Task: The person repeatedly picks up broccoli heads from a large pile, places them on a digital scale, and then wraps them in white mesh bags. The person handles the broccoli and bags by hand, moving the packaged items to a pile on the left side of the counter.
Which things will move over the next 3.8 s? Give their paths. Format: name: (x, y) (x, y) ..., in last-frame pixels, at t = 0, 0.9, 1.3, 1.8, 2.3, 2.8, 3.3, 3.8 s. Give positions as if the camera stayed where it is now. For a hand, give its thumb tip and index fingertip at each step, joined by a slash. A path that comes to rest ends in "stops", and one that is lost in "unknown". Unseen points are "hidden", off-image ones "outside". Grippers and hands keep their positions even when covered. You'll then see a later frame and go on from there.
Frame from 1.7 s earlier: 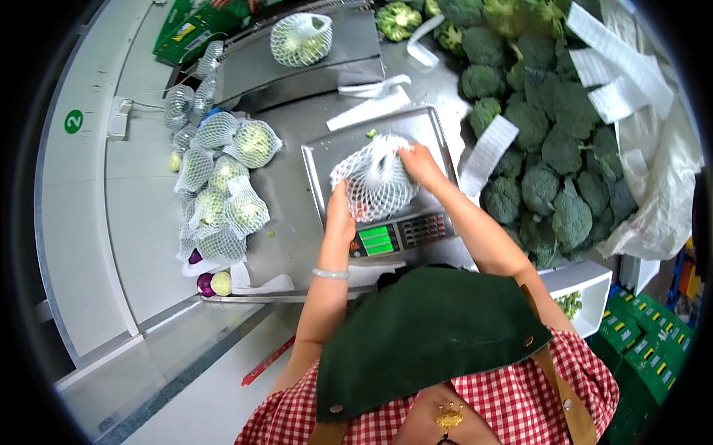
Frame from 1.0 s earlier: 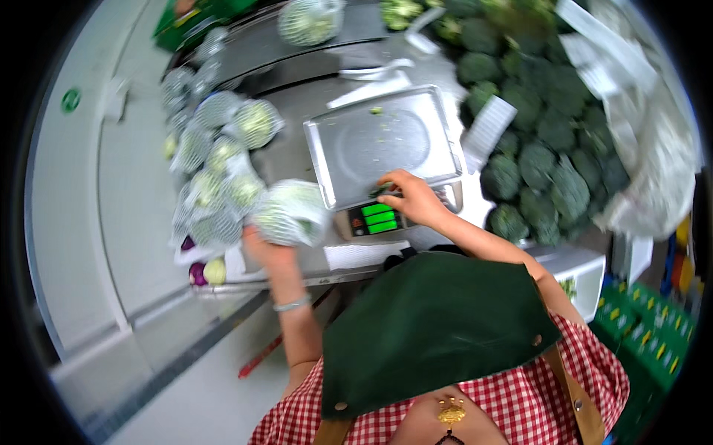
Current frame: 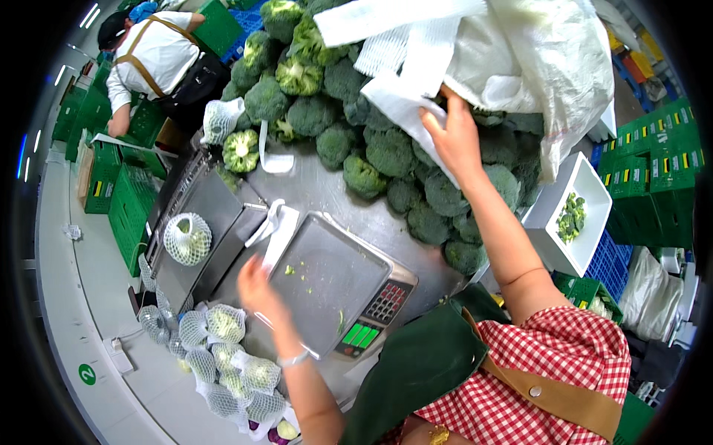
broccoli head: hidden (322, 304) (319, 329) (319, 329) (324, 311) (330, 368) (306, 388) (240, 369)
white foam mesh sleeve: (410, 120) (352, 295) (334, 398) (366, 373) (324, 311) (331, 372) (306, 388) (239, 370)
left hand: (260, 275)/(253, 265) (333, 312)/(298, 305) (251, 357)/(252, 345) (329, 362)/(341, 349) (316, 321)/(320, 314) (293, 370)/(299, 342) (336, 390)/(334, 376) (234, 381)/(229, 367)
right hand: (423, 115)/(440, 92) (347, 289)/(348, 280) (314, 345)/(298, 333) (344, 325)/(334, 330) (323, 283)/(321, 267) (321, 344)/(315, 333) (340, 380)/(333, 378) (289, 284)/(280, 275)

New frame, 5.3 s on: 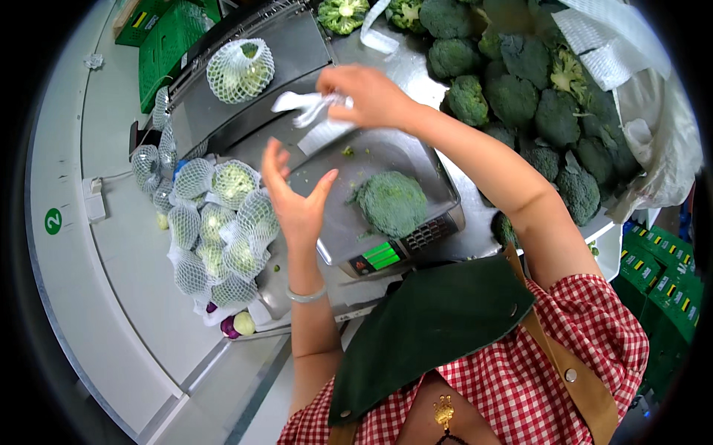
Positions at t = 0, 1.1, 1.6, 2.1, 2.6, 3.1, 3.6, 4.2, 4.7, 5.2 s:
broccoli head: (391, 202) (391, 202) (372, 220) (375, 278) (192, 240) (220, 219) stops
white foam mesh sleeve: (310, 105) (418, 265) (367, 208) (374, 272) (192, 240) (220, 219) stops
broccoli head: (467, 100) (467, 100) (467, 100) (467, 100) (460, 97) (428, 98) (390, 194) (408, 226) stops
white foam mesh sleeve: (324, 136) (324, 136) (324, 136) (324, 136) (324, 136) (347, 113) (351, 109) (421, 252) (319, 324) (370, 247)
left hand: (321, 170)/(295, 149) (366, 282)/(380, 259) (330, 212)/(353, 202) (326, 276)/(347, 250) (179, 256)/(173, 247) (311, 149)/(308, 137) (343, 121)/(335, 112) (402, 260)/(364, 212) (320, 247)/(312, 225) (310, 234)/(326, 209)
right hand: (333, 110)/(330, 98) (427, 263)/(415, 253) (389, 190)/(391, 183) (376, 232)/(374, 233) (480, 116)/(464, 89) (436, 106)/(442, 75) (389, 156)/(412, 174) (387, 247)/(391, 221) (354, 285)/(340, 255) (401, 239)/(392, 223)

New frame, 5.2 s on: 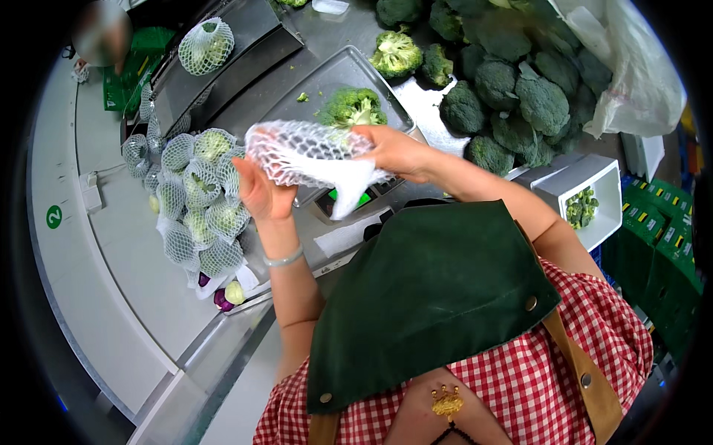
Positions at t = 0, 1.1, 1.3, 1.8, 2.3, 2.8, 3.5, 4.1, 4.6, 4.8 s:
broccoli head: (352, 111) (276, 237) (197, 242) (172, 215) stops
white foam mesh sleeve: (315, 161) (281, 233) (198, 241) (172, 215) stops
broccoli head: (396, 55) (396, 55) (396, 55) (395, 50) (358, 69) (345, 110) (342, 108) (342, 108) (327, 165) (344, 190)
white foam mesh sleeve: hidden hidden hidden hidden hidden outside (294, 249) (363, 173) (315, 167) (341, 191)
left hand: (258, 156)/(273, 133) (276, 243)/(277, 220) (200, 264)/(196, 244) (171, 234)/(165, 234) (228, 193)/(193, 194) (359, 117)/(324, 93) (262, 151)/(254, 133) (322, 163)/(320, 148) (279, 153)/(311, 130) (288, 188)/(321, 162)
right hand: (351, 156)/(344, 146) (329, 213)/(335, 219) (329, 230)/(348, 229) (421, 74)/(399, 50) (365, 52)/(354, 67) outside (286, 171)/(270, 143) (399, 166)/(392, 152) (320, 131)/(318, 126) (324, 135)/(326, 149)

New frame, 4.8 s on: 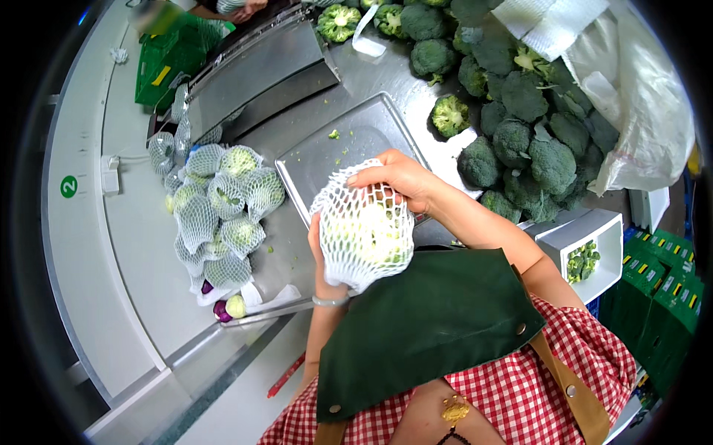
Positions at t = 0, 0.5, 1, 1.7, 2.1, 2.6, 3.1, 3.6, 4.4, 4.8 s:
broccoli head: (365, 228) (332, 152) (237, 59) (245, 44) (245, 44) hidden hidden hidden hidden hidden
white foam mesh sleeve: (363, 228) (332, 152) (237, 59) (245, 44) (245, 44) hidden hidden hidden hidden hidden
broccoli head: (339, 23) (339, 23) (337, 19) (351, 98) (362, 158) (357, 166) (351, 175) (351, 175) (340, 185) (336, 168)
white foam mesh sleeve: hidden (563, 20) (563, 20) (563, 20) (570, 11) (352, 183) (311, 295) (280, 274) (333, 196) (324, 191)
left hand: (315, 216)/(347, 198) (269, 168)/(271, 139) (229, 62)/(219, 66) (369, 123)/(333, 81) (360, 170)/(338, 142) (259, 181)/(265, 169) (296, 227)/(294, 213) (319, 218)/(301, 205) (327, 198)/(331, 191) (302, 172)/(336, 148)
right hand: (356, 179)/(355, 190) (351, 143)/(347, 125) (354, 24)/(350, 13) (360, 100)/(358, 86) (545, 34)/(532, 15) (325, 161)/(310, 151) (326, 244)/(330, 233) (320, 239)/(318, 225) (356, 169)/(359, 149) (348, 174)/(362, 161)

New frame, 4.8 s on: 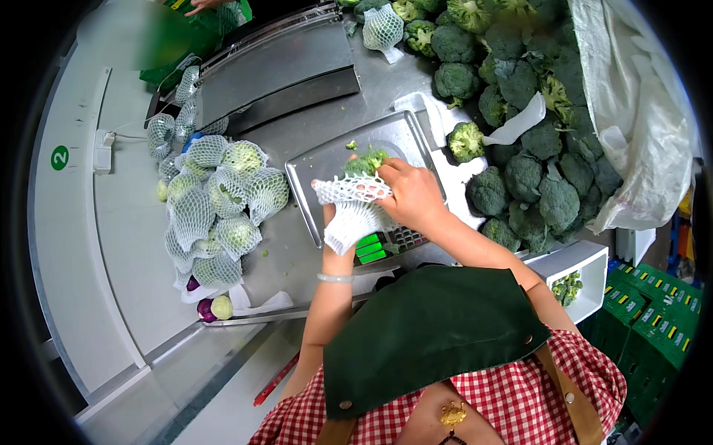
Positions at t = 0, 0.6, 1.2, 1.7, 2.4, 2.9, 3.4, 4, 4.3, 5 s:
broccoli head: (364, 184) (328, 148) (292, 30) outside outside hidden hidden hidden hidden hidden
white foam mesh sleeve: (354, 208) (329, 145) (295, 25) outside outside hidden hidden hidden hidden hidden
broccoli head: (453, 42) (453, 42) (453, 42) (433, 42) (385, 160) (434, 173) (434, 173) (367, 176) (387, 222) (325, 77)
white foam mesh sleeve: (517, 121) (517, 121) (517, 121) (517, 121) (507, 107) (358, 245) (434, 257) (361, 196) (384, 222) (326, 76)
left hand: (315, 180)/(353, 159) (305, 160)/(329, 143) (267, 52)/(261, 46) (381, 98)/(357, 68) (394, 188)/(397, 153) (337, 167)/(340, 163) (373, 233)/(390, 222) (320, 184)/(347, 171) (314, 208)/(346, 190) (236, 122)/(263, 95)
right hand: (370, 190)/(384, 178) (406, 118)/(405, 117) (320, 56)/(319, 31) (440, 48)/(455, 32) (514, 117)/(523, 107) (370, 185)/(357, 144) (436, 221)/(423, 220) (379, 183)/(386, 167) (373, 177)/(376, 182) (319, 91)/(326, 75)

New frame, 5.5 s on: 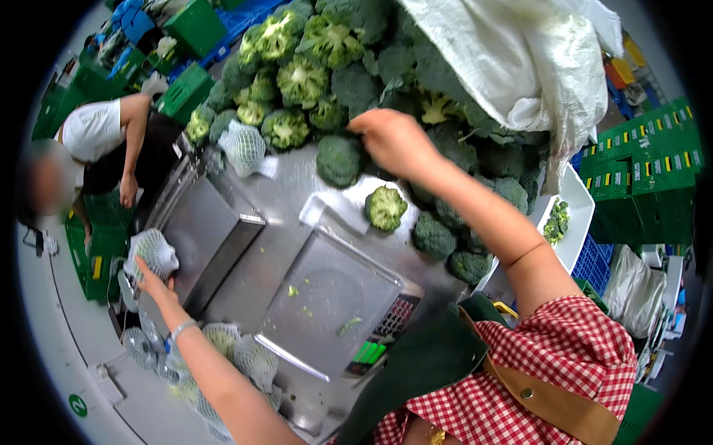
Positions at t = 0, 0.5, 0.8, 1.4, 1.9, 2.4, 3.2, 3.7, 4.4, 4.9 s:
broccoli head: (152, 255) (195, 217) (195, 217) (195, 217) (195, 217) (195, 217) hidden hidden hidden hidden
white foam mesh sleeve: (152, 255) (195, 217) (195, 217) (195, 217) (195, 217) (195, 217) hidden hidden hidden hidden
broccoli head: (507, 197) (507, 197) (507, 197) (507, 197) (506, 195) (451, 312) (288, 319) (147, 250) (182, 255) (182, 255)
white foam mesh sleeve: (331, 209) (329, 219) (403, 315) (521, 309) (502, 215) (428, 363) (284, 313) (147, 250) (182, 255) (182, 255)
left hand: (138, 256)/(140, 274) (305, 261)/(259, 237) (331, 294)/(318, 288) (504, 302)/(501, 296) (484, 192)/(476, 180) (368, 324)/(388, 287) (271, 350)/(247, 311) (144, 258)/(142, 261) (362, 300)/(336, 289) (382, 276)/(389, 273)
right hand: (367, 136)/(356, 126) (316, 211)/(313, 200) (388, 304)/(381, 303) (529, 248)/(522, 245) (505, 209)/(508, 196) (455, 354)/(447, 347) (287, 294)/(281, 266) (450, 40)/(445, 13) (419, 274)/(397, 260) (436, 297)/(428, 294)

